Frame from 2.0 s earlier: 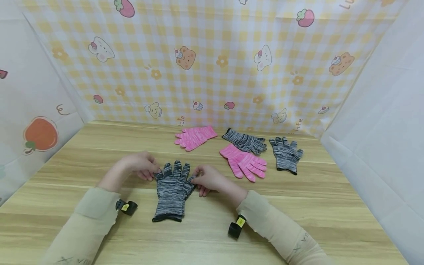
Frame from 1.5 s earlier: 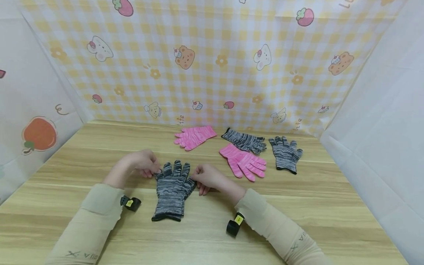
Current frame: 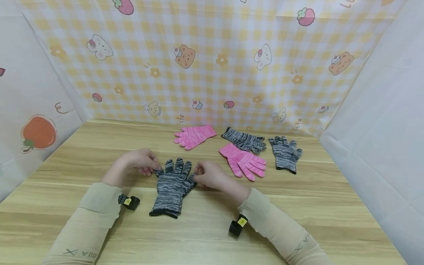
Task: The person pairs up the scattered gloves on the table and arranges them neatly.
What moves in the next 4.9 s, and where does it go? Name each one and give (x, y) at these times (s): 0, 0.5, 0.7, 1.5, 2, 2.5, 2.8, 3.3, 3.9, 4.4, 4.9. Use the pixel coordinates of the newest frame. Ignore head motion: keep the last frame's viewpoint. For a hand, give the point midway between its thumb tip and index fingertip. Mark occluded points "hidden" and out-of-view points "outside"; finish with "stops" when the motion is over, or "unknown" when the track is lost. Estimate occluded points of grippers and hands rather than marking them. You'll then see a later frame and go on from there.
left hand: (155, 171) (156, 171) (155, 170) (155, 170) (155, 170) (153, 170) (153, 171) (154, 169) (154, 168) (155, 167) (161, 162)
right hand: (191, 178) (170, 197) (168, 204) (172, 213) (170, 213) (171, 212) (171, 211) (171, 211) (169, 210) (172, 213) (172, 213)

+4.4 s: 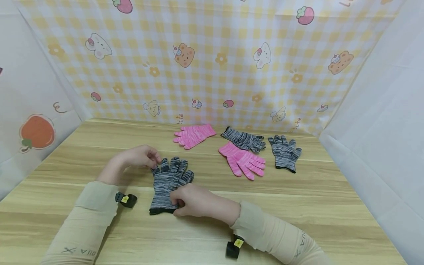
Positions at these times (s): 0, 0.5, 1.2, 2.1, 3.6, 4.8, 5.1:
left hand: (154, 166) (160, 161) (160, 164) (162, 159) (167, 161) (149, 168) (149, 169)
right hand: (171, 213) (172, 213) (172, 213) (172, 213) (172, 213) (184, 172) (183, 172)

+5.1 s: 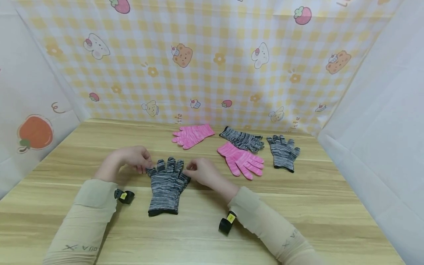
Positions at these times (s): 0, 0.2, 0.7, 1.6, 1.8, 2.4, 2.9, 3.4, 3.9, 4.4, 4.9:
left hand: (147, 169) (148, 168) (148, 168) (148, 168) (148, 168) (148, 168) (149, 167) (147, 167) (148, 167) (149, 165) (154, 151)
right hand: (182, 172) (183, 175) (180, 171) (179, 173) (179, 172) (178, 172) (178, 172) (178, 172) (178, 172) (179, 171) (189, 162)

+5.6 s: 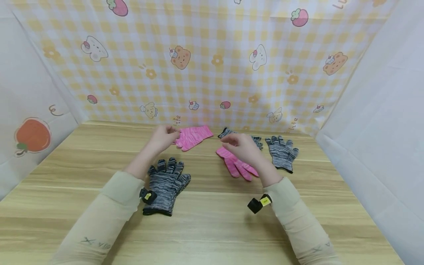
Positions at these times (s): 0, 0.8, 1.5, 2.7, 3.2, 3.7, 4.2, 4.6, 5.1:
left hand: (177, 133) (203, 126) (209, 123) (217, 127) (217, 127) (215, 127) (212, 128) (214, 127) (221, 125)
right hand: (219, 143) (246, 128) (256, 128) (255, 133) (255, 135) (255, 136) (256, 135) (256, 130) (256, 124)

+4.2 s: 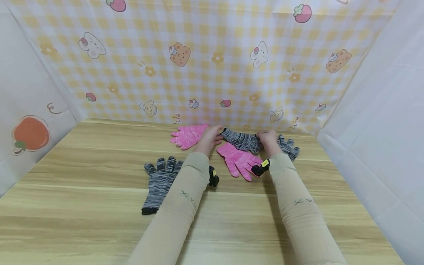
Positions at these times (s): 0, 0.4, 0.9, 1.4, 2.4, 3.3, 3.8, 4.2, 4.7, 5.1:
gray striped knit glove: (242, 141) (242, 138) (242, 134) (242, 131) (240, 134) (237, 138) (234, 141) (228, 140) (223, 139) (219, 139)
left hand: (212, 126) (214, 126) (221, 124) (222, 122) (227, 128) (228, 132) (226, 134) (219, 133) (212, 132) (208, 133)
right hand: (257, 134) (256, 128) (257, 123) (257, 118) (253, 118) (249, 123) (247, 128) (246, 134) (244, 139) (234, 145)

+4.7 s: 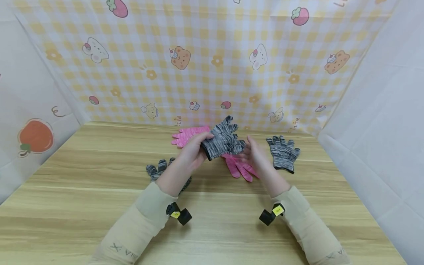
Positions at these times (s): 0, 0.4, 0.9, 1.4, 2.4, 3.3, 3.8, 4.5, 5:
gray striped knit glove: (223, 140) (219, 140) (219, 143) (219, 148) (217, 156) (217, 167) (217, 175) (213, 182) (213, 185)
left hand: (212, 133) (208, 134) (205, 141) (206, 148) (202, 153) (200, 157) (198, 164) (197, 171) (197, 174)
right hand: (244, 140) (235, 145) (232, 144) (231, 146) (230, 150) (228, 158) (225, 165) (222, 171) (221, 173)

